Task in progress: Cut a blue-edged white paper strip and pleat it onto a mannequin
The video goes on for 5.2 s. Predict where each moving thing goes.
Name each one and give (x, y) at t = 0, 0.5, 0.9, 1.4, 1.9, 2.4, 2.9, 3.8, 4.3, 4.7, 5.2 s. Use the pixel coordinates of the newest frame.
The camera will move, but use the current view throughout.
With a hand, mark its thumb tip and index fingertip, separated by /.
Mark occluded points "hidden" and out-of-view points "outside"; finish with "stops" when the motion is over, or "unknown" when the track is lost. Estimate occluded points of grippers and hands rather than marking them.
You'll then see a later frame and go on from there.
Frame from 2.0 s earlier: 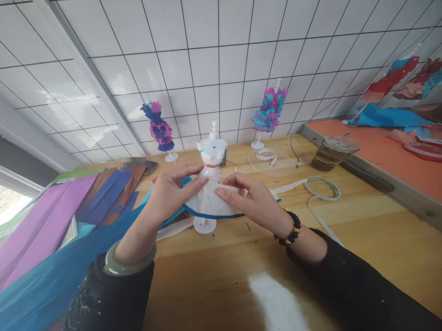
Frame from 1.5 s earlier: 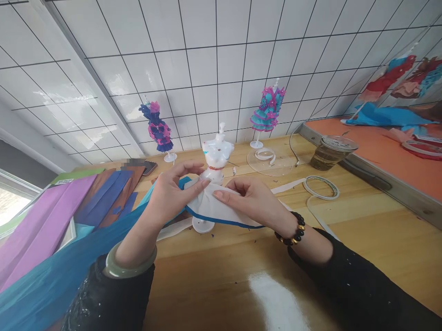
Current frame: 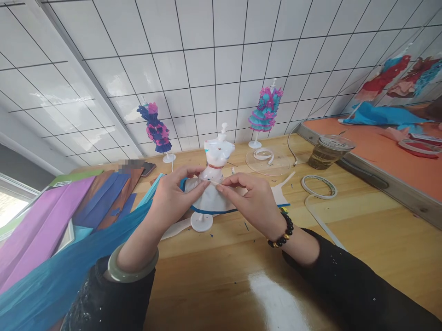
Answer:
right hand: (221, 188)/(221, 189) (222, 188)/(220, 191) (220, 191)/(213, 192) (221, 188)/(221, 188) (220, 188)/(222, 190) (208, 212)/(207, 200) (208, 212)/(206, 215) (214, 189)/(221, 170) (215, 189)/(223, 170) (217, 190)/(219, 173) (217, 189)/(224, 176)

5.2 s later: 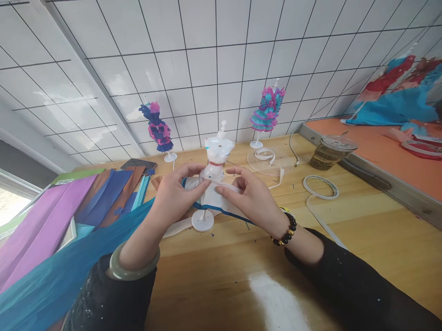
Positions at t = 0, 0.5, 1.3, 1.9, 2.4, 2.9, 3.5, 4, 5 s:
blue-edged white paper strip: (220, 200) (218, 200) (218, 201) (219, 199) (219, 200) (221, 195) (223, 188) (215, 196) (221, 204)
left hand: (209, 182)/(208, 170) (209, 181)/(207, 169) (211, 183)/(211, 171) (214, 186)/(214, 172) (216, 186)/(215, 174) (211, 181)/(206, 169) (209, 178)/(205, 168) (209, 179)/(203, 164) (214, 185)/(218, 173)
right hand: (219, 188)/(226, 175) (219, 194)/(222, 193) (221, 190)/(216, 192) (222, 188)/(225, 189) (222, 189)/(228, 191) (218, 196)/(221, 186) (215, 212)/(212, 219) (227, 201)/(217, 197) (220, 189)/(234, 198)

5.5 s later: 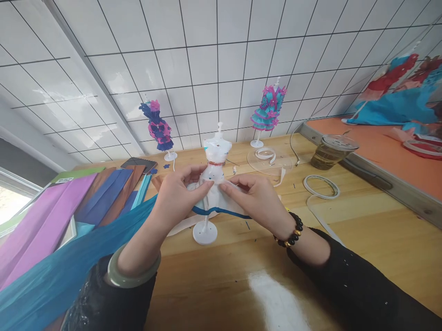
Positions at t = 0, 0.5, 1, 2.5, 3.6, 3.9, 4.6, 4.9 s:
blue-edged white paper strip: (221, 200) (220, 201) (222, 203) (222, 203) (216, 188) (215, 196) (221, 202) (224, 202)
right hand: (223, 185)/(223, 194) (222, 190)/(221, 192) (225, 189)/(219, 191) (225, 186)/(227, 187) (214, 207)/(214, 212) (226, 192)/(220, 187) (224, 187)/(222, 175) (228, 186)/(231, 189)

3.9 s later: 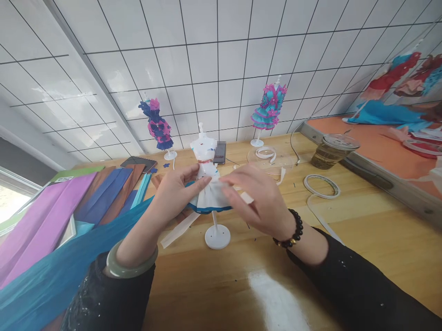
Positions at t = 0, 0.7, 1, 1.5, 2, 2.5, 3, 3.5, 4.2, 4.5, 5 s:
small white mannequin on stand: (208, 174) (214, 176) (213, 176) (213, 178) (214, 179) (215, 179) (211, 180) (211, 181) (210, 186) (212, 188) (211, 184)
blue-edged white paper strip: (215, 196) (221, 202) (224, 202) (224, 206) (223, 208) (224, 209) (222, 209) (222, 209) (230, 217) (230, 220) (225, 214)
left hand: (212, 179)/(214, 175) (219, 186)/(215, 167) (219, 186)/(216, 168) (219, 187)/(218, 174) (218, 189)/(217, 176) (219, 190)/(219, 178) (223, 190)/(218, 172) (219, 192)/(213, 180) (218, 198)/(213, 185) (218, 201)/(216, 188) (217, 198)/(212, 186)
right hand: (225, 192)/(219, 187) (224, 186)/(222, 174) (227, 185)/(231, 189) (228, 192)/(227, 198) (227, 192)/(230, 195) (227, 190)/(230, 193) (227, 192)/(229, 192) (228, 194)/(235, 195) (228, 200)/(255, 208) (231, 201)/(238, 209) (229, 200)/(234, 204)

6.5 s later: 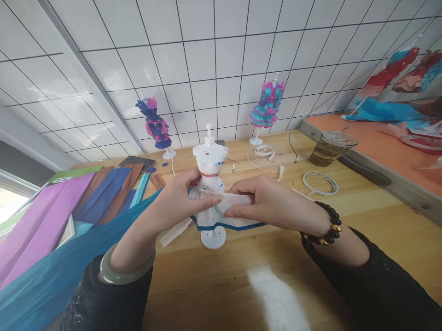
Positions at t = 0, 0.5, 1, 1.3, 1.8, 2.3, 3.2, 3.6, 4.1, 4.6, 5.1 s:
blue-edged white paper strip: (224, 210) (223, 214) (224, 214) (224, 215) (224, 216) (222, 216) stops
right hand: (227, 211)/(244, 213) (226, 201)/(230, 205) (229, 200)/(223, 205) (226, 198)/(227, 202) (226, 196)/(231, 200) (227, 196)/(231, 198) (229, 198)/(233, 202) (226, 199)/(228, 203) (225, 198)/(231, 204) (228, 203)/(222, 208) (227, 201)/(227, 205)

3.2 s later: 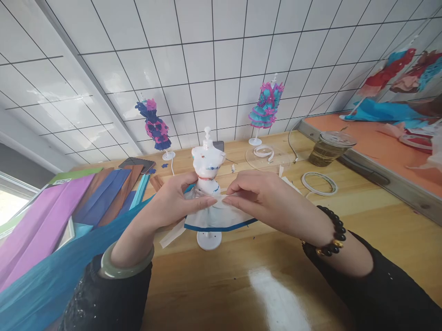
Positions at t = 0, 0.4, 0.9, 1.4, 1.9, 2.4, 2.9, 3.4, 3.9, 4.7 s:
small white mannequin on stand: (207, 186) (207, 186) (209, 186) (209, 185) (210, 188) (211, 188) (203, 177) (198, 176) (199, 176) (194, 176)
blue-edged white paper strip: (221, 215) (218, 216) (219, 217) (219, 218) (220, 218) (220, 218) (216, 203) (210, 193) (209, 196) (205, 199)
left hand: (213, 200)/(213, 187) (215, 200)/(219, 181) (216, 205)/(219, 181) (215, 204)/(216, 181) (217, 206)/(219, 186) (219, 205)/(219, 184) (212, 186)/(210, 175) (208, 179)/(206, 171) (209, 179)/(205, 169) (205, 180)/(201, 170)
right hand: (229, 199)/(233, 202) (226, 199)/(227, 204) (224, 199)/(231, 205) (227, 204)/(221, 209) (226, 202)/(227, 206) (225, 201)/(230, 204) (225, 205)/(218, 193) (232, 196)/(216, 198) (225, 196)/(223, 202) (214, 216)/(215, 224)

